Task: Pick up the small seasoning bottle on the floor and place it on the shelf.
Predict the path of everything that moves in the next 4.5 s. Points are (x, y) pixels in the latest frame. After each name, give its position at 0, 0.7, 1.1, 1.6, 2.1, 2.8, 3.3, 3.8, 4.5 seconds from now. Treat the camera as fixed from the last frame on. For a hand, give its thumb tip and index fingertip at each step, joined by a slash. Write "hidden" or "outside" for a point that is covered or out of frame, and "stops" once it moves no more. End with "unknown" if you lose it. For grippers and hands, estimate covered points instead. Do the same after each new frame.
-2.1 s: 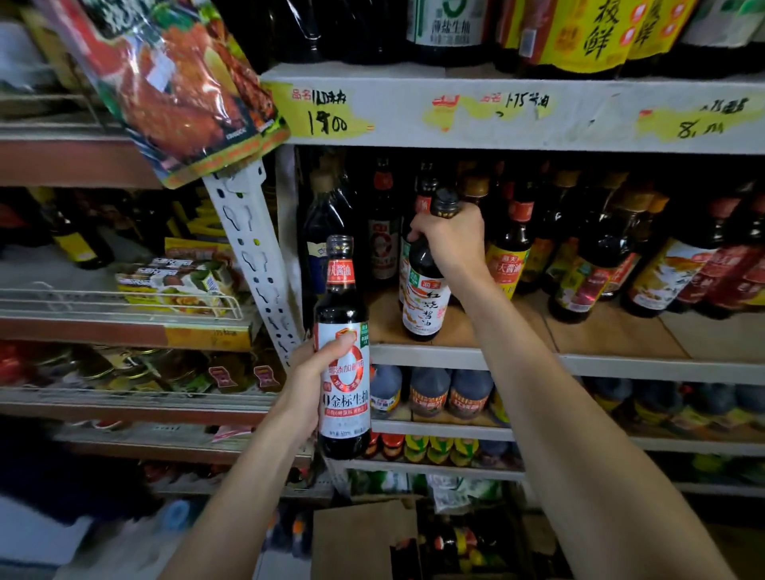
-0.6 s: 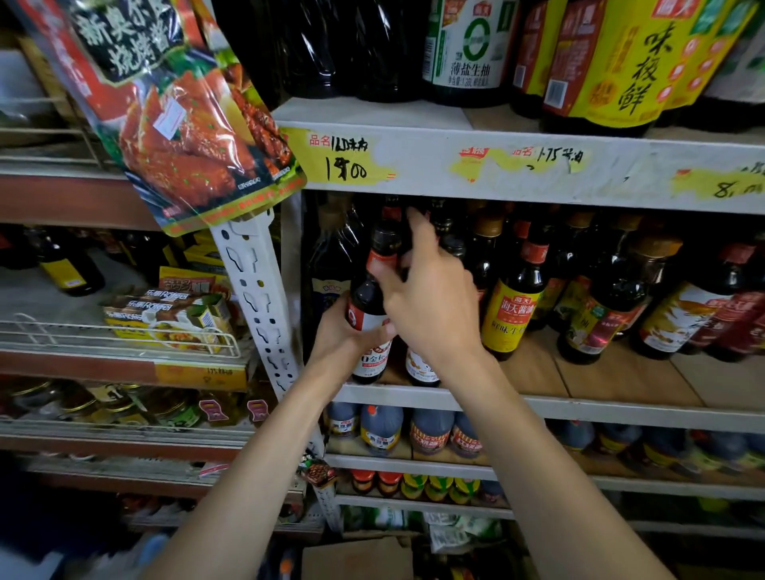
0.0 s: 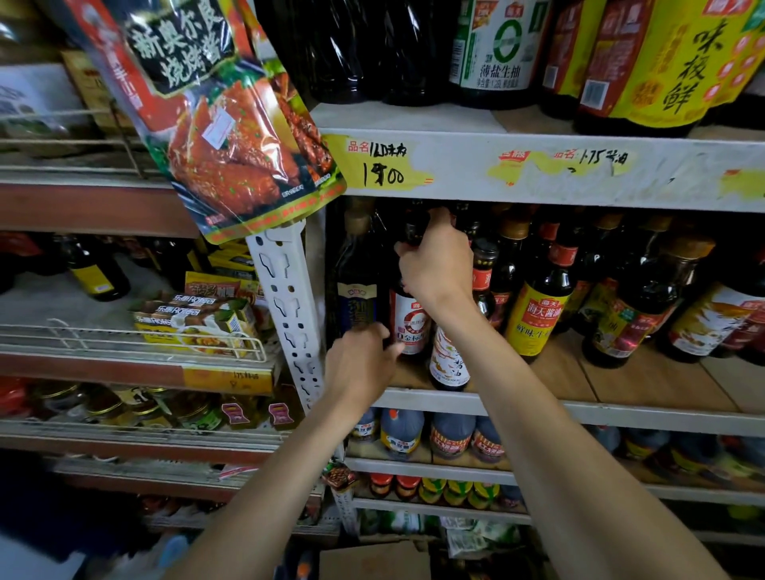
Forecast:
soy sauce bottle with white label and red zero: (411, 305) (403, 301) (406, 286) stops
left hand: (402, 336)/(386, 330) (377, 363)/(380, 365) (425, 440)/(393, 466) outside outside outside outside outside outside
right hand: (400, 242)/(424, 226) (396, 247)/(425, 220) (468, 472)/(461, 462) outside outside outside outside outside outside

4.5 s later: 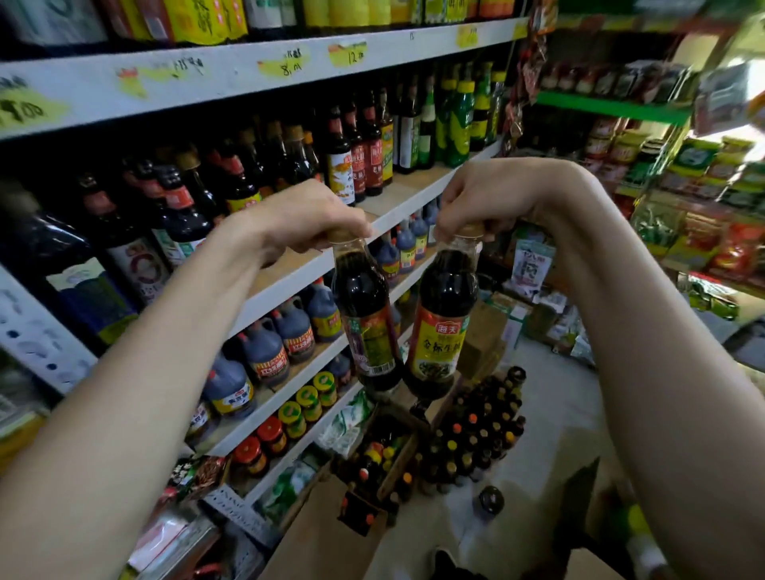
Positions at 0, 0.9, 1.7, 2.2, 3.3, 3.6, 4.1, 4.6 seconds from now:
gold-capped bottle with purple label: (365, 313) (298, 296) (319, 255) (322, 242) (303, 223) (301, 232) (273, 234) (268, 225)
gold-capped soy sauce bottle with yellow label: (442, 317) (375, 280) (339, 202) (344, 192) (281, 190) (282, 192) (278, 183) (278, 183)
left hand: (375, 231)/(341, 242) (316, 226)/(278, 232) (296, 219)/(285, 236) (289, 200)/(283, 223) (279, 180)/(269, 203) (277, 184)/(262, 215) (250, 191)/(251, 207) (246, 176)/(238, 179)
right hand: (433, 235)/(457, 236) (360, 221)/(373, 217) (323, 168)/(315, 156) (334, 138)/(339, 141) (254, 146)/(258, 151) (250, 146)/(257, 149) (287, 259)/(256, 225) (268, 233)/(238, 202)

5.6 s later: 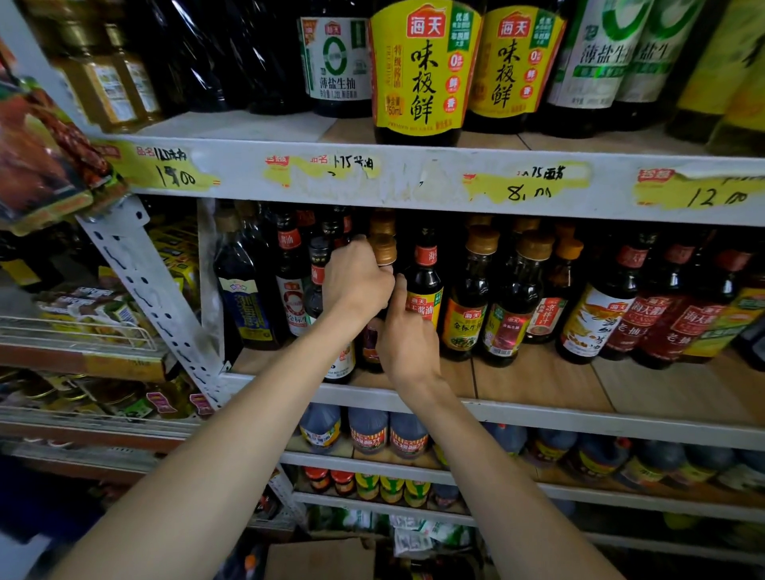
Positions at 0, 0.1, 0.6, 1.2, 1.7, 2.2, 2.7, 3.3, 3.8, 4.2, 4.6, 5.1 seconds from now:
gold-capped soy sauce bottle with yellow label: (515, 304) (515, 304) (515, 304) (542, 311) (553, 323) (647, 348) (575, 326) (576, 320) (568, 316) (563, 316) (528, 308) (512, 303)
left hand: (382, 265)/(377, 263) (381, 265)/(375, 263) (375, 312)/(387, 294) (447, 325)/(461, 321) (537, 294)/(519, 253) (656, 339)/(649, 295) (569, 295)/(557, 281) (522, 263)/(551, 237) (531, 244)/(534, 233) (528, 246)/(530, 234) (535, 275)/(536, 259) (524, 267)/(518, 258)
right hand: (376, 311)/(407, 269) (376, 311)/(406, 267) (509, 323)/(511, 308) (510, 317)/(536, 279) (517, 336)/(526, 284) (632, 322)/(598, 330) (540, 345)/(558, 300) (547, 331)/(572, 289) (548, 328)/(572, 286) (546, 328)/(570, 285) (518, 322)/(533, 275) (510, 340)/(526, 308)

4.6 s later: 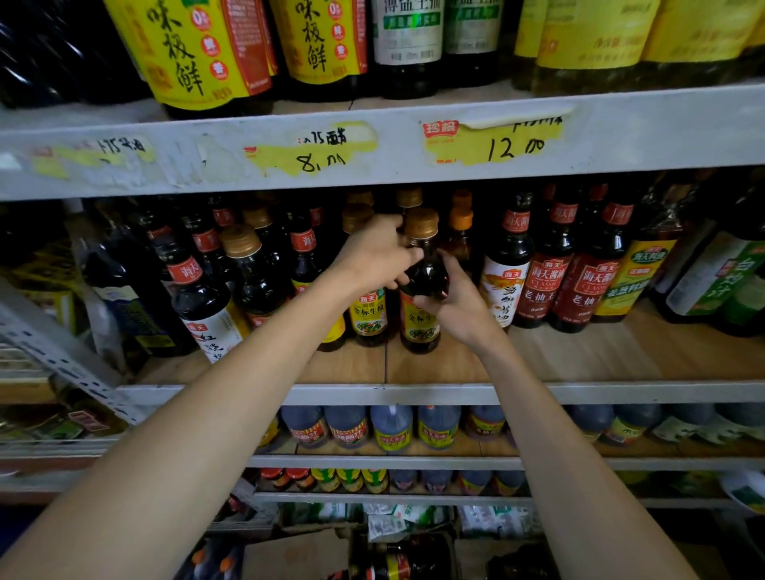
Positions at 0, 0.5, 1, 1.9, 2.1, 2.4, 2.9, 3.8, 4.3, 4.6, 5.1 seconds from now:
soy sauce bottle with white and orange label: hidden hidden hidden outside outside outside outside outside outside (363, 523) (331, 468)
gold-capped soy sauce bottle with yellow label: hidden hidden hidden outside outside outside outside outside (490, 519) (472, 381) (409, 311)
left hand: (416, 249)/(420, 232) (407, 242)/(403, 233) (398, 283)/(406, 286) outside outside outside outside outside/(325, 575) (360, 532)/(323, 512) (375, 459)/(347, 448) (339, 418)/(313, 422)
right hand: (414, 299)/(429, 249) (416, 319)/(431, 284) (431, 335)/(438, 306) outside outside outside outside outside (488, 429)/(553, 473) (468, 308)/(501, 308) (381, 264)/(415, 270)

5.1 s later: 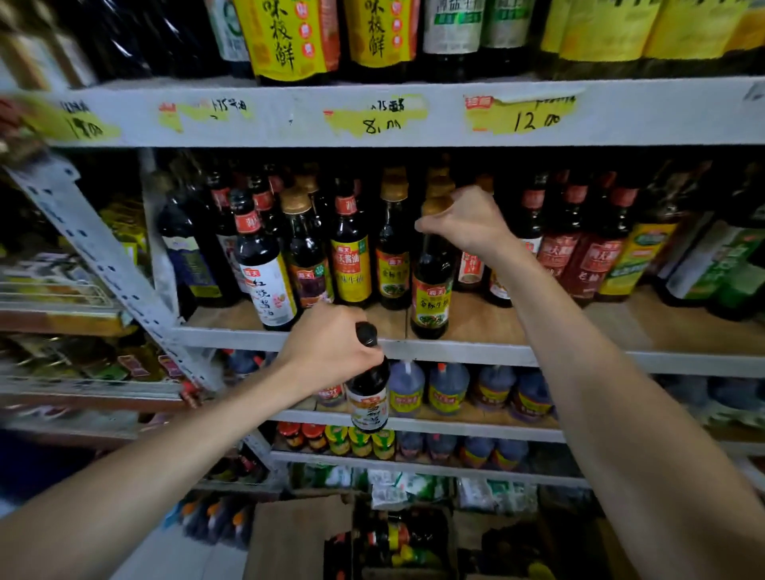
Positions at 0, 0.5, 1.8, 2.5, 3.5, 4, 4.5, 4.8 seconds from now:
soy sauce bottle with white and orange label: (367, 383) (377, 370) (460, 326) (531, 266) stops
gold-capped soy sauce bottle with yellow label: (433, 273) (432, 273) (410, 300) stops
left hand: (373, 348)/(353, 348) (377, 331)/(354, 331) (484, 243)/(486, 244) (565, 218)/(565, 204) (552, 420)/(558, 424) outside outside outside
right hand: (413, 226)/(442, 234) (430, 218)/(452, 200) (457, 339)/(455, 315) (507, 301)/(543, 282) (575, 503)/(580, 493) outside outside outside

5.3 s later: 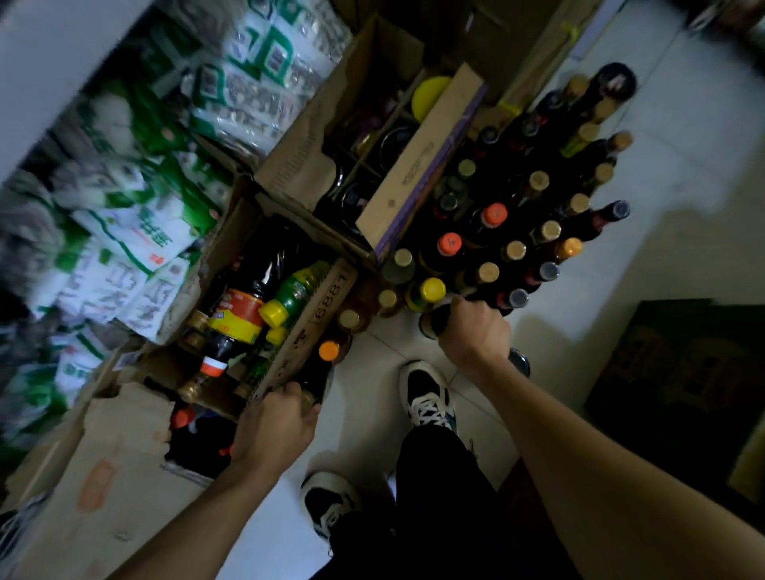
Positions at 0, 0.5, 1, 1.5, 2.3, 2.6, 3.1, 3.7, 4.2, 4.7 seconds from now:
square dark bottle with blue label: (305, 385) (302, 407) hidden hidden hidden hidden hidden hidden hidden hidden
gold-capped soy sauce bottle with yellow label: (439, 321) (510, 319) hidden hidden hidden hidden hidden hidden hidden hidden
left hand: (319, 399)/(296, 398) (302, 426)/(257, 429) unknown
right hand: (457, 326)/(452, 315) (546, 315)/(548, 314) unknown

